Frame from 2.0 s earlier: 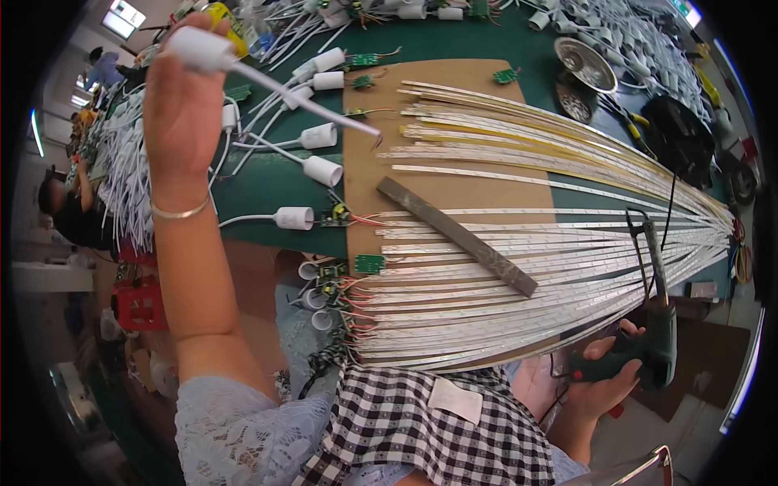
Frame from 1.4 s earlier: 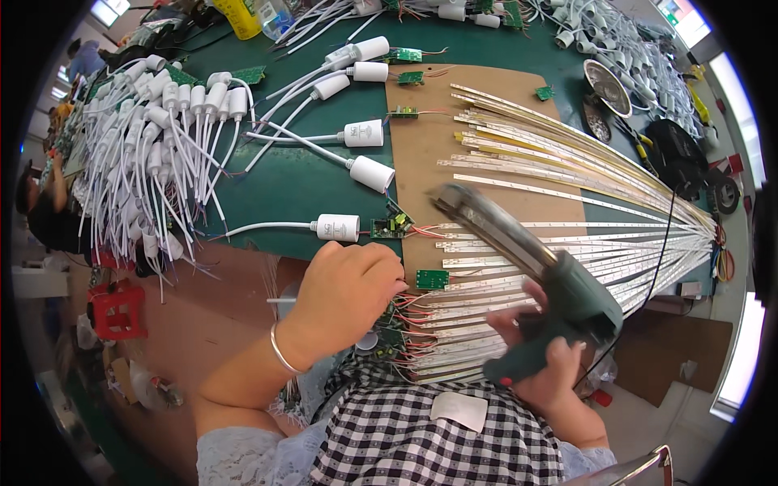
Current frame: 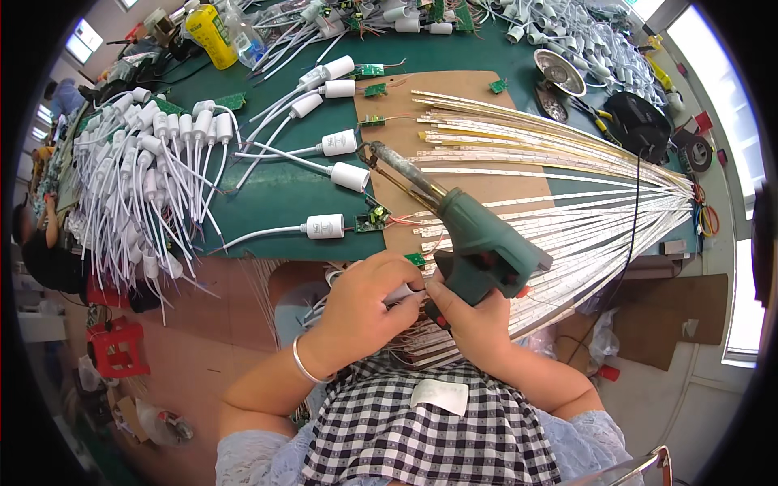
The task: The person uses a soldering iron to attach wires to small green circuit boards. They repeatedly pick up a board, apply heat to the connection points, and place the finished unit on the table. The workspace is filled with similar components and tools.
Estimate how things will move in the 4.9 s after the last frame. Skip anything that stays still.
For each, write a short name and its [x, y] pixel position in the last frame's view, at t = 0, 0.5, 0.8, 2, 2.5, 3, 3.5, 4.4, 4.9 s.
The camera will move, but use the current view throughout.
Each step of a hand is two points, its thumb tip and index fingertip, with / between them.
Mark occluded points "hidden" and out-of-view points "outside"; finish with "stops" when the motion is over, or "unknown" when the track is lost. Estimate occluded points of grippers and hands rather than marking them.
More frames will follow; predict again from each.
green soldering gun: [477, 237] [484, 230] [475, 246] [523, 341] [510, 335] [511, 335] [524, 332] [503, 250] [475, 254]
white lamp socket with cable: [396, 294] [368, 271] stops
left hand: [413, 297]/[415, 282] [376, 272]/[375, 264] [378, 279]/[378, 270] [381, 277]/[376, 272] stops
right hand: [430, 283]/[436, 277] [430, 282]/[429, 263] [424, 299]/[419, 282] [507, 341]/[499, 328] [496, 352]/[489, 338] [496, 353]/[490, 340] [495, 359]/[495, 337] [477, 301]/[466, 239] [446, 302]/[443, 243]

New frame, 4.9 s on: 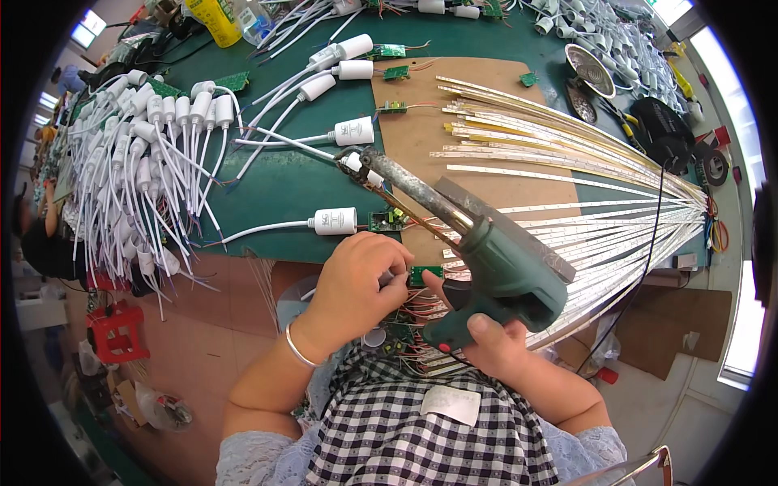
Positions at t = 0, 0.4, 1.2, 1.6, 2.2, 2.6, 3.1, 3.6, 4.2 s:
green soldering gun: [501, 265] [501, 264] [565, 322] [529, 348] [524, 345] [539, 346] [532, 345] stops
right hand: [469, 318]/[465, 248] [471, 316]/[467, 242] [523, 360]/[522, 306] [511, 365]/[507, 348] [510, 361]/[505, 350] [509, 369]/[507, 347] [510, 367]/[506, 348] [511, 361]/[505, 344] [503, 373]/[501, 351]

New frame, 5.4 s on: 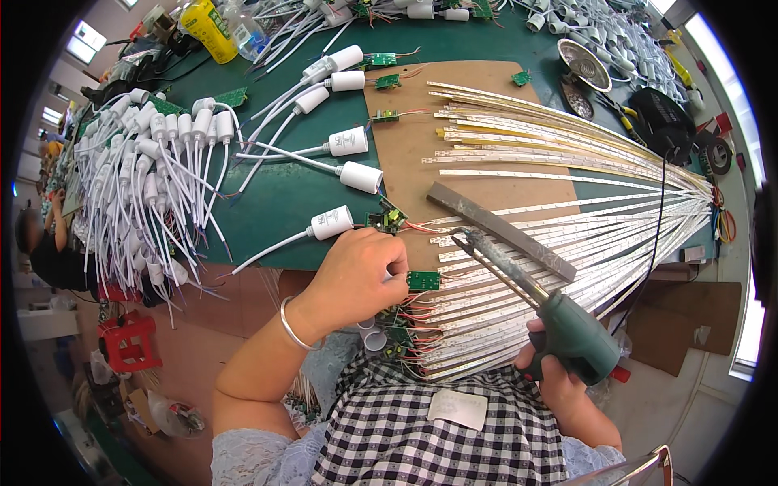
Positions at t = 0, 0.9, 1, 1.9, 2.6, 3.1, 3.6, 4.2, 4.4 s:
green soldering gun: [571, 330] [587, 301] [586, 301] [576, 302] [534, 285] [485, 277] [493, 286] [577, 294] [577, 309]
white lamp socket with cable: [388, 275] [385, 276] [383, 277] hidden hidden hidden hidden hidden [325, 229]
left hand: [401, 281]/[394, 274] [395, 277]/[392, 271] [393, 278]/[392, 271] [412, 291]/[416, 275] [437, 318]/[441, 311] [444, 329]/[447, 321] [441, 330]/[446, 323] [376, 227]/[380, 224] [421, 249]/[420, 242]
right hand: [537, 363]/[540, 316] [545, 333]/[543, 307] [546, 333]/[544, 305] [539, 333]/[536, 308] [485, 330]/[488, 304] [454, 328]/[459, 301] [458, 323]/[464, 303] [519, 323]/[525, 317] [526, 335]/[530, 326]

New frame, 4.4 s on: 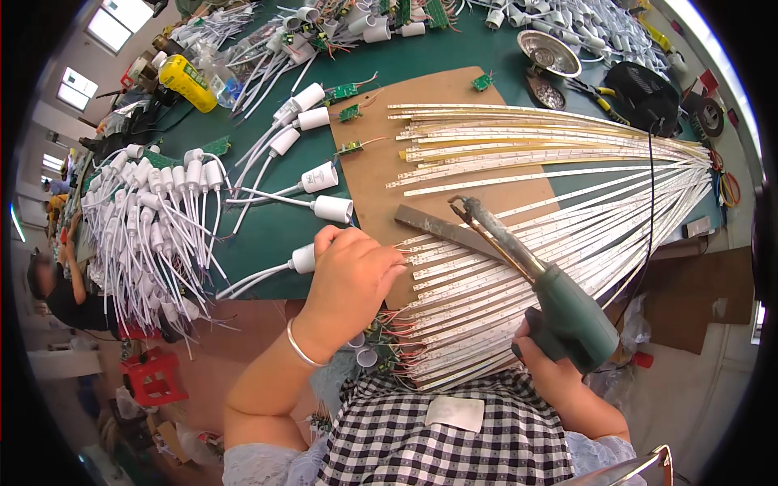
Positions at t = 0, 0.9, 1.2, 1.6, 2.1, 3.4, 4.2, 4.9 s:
green soldering gun: [566, 310] [530, 327] [522, 323] [518, 321] [520, 324] [538, 318] [547, 311] [532, 322]
right hand: [515, 341]/[518, 332] [507, 364]/[505, 340] [503, 361]/[500, 337] [500, 359]/[499, 336] [500, 359]/[497, 340] [518, 352]/[515, 319] [525, 350]/[528, 309] [510, 358]/[509, 337]

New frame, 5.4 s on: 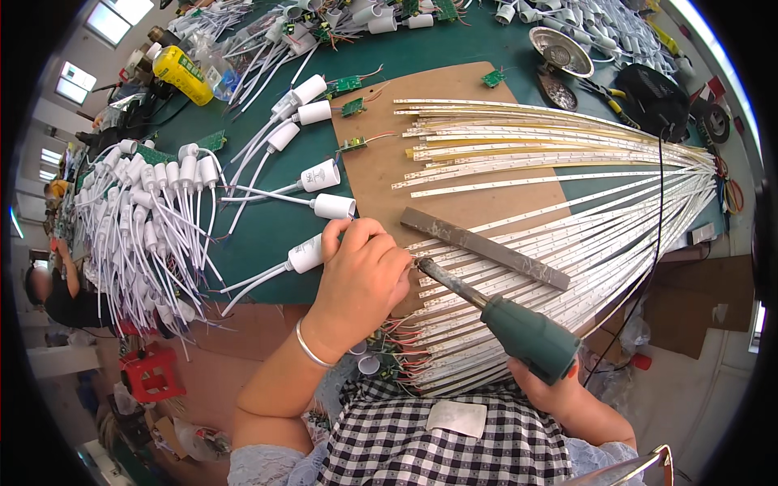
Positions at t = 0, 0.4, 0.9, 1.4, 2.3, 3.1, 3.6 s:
green soldering gun: [520, 330] [533, 335] [561, 323] [596, 323] [599, 311] [580, 315] [552, 325]
white lamp socket with cable and wired board: [315, 112] [315, 112] [315, 112] [315, 112] [301, 103] [301, 250] [314, 242]
left hand: [398, 272]/[402, 266] [399, 270]/[400, 267] [402, 267]/[400, 267] [391, 218]/[385, 213] [313, 62]/[316, 61] [387, 280]/[387, 274] [408, 278]/[406, 271]
right hand: [506, 366]/[504, 343] [508, 367]/[508, 348] [538, 360]/[538, 322] [565, 358]/[574, 315] [567, 349]/[575, 305] [551, 355]/[558, 308] [530, 364]/[534, 321]

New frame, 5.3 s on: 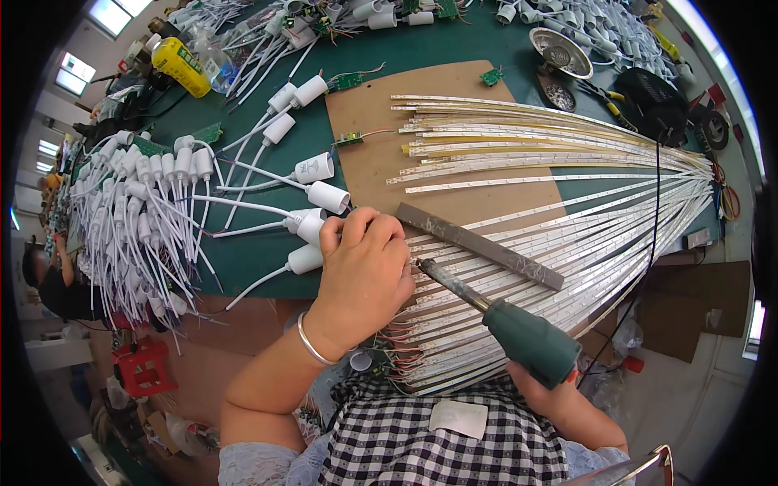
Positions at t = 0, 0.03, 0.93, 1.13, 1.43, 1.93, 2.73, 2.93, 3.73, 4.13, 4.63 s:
green soldering gun: [523, 334] [523, 334] [523, 332] [525, 332] [529, 331] [527, 330] [550, 325] [550, 324] [573, 310] [564, 314] [529, 324]
right hand: [503, 368]/[504, 345] [503, 369]/[505, 345] [504, 368]/[504, 344] [505, 366]/[506, 344] [508, 365]/[506, 347] [509, 362]/[507, 346] [524, 358]/[522, 328] [532, 356]/[527, 319] [544, 352]/[553, 303] [536, 357]/[543, 308] [510, 362]/[511, 342]

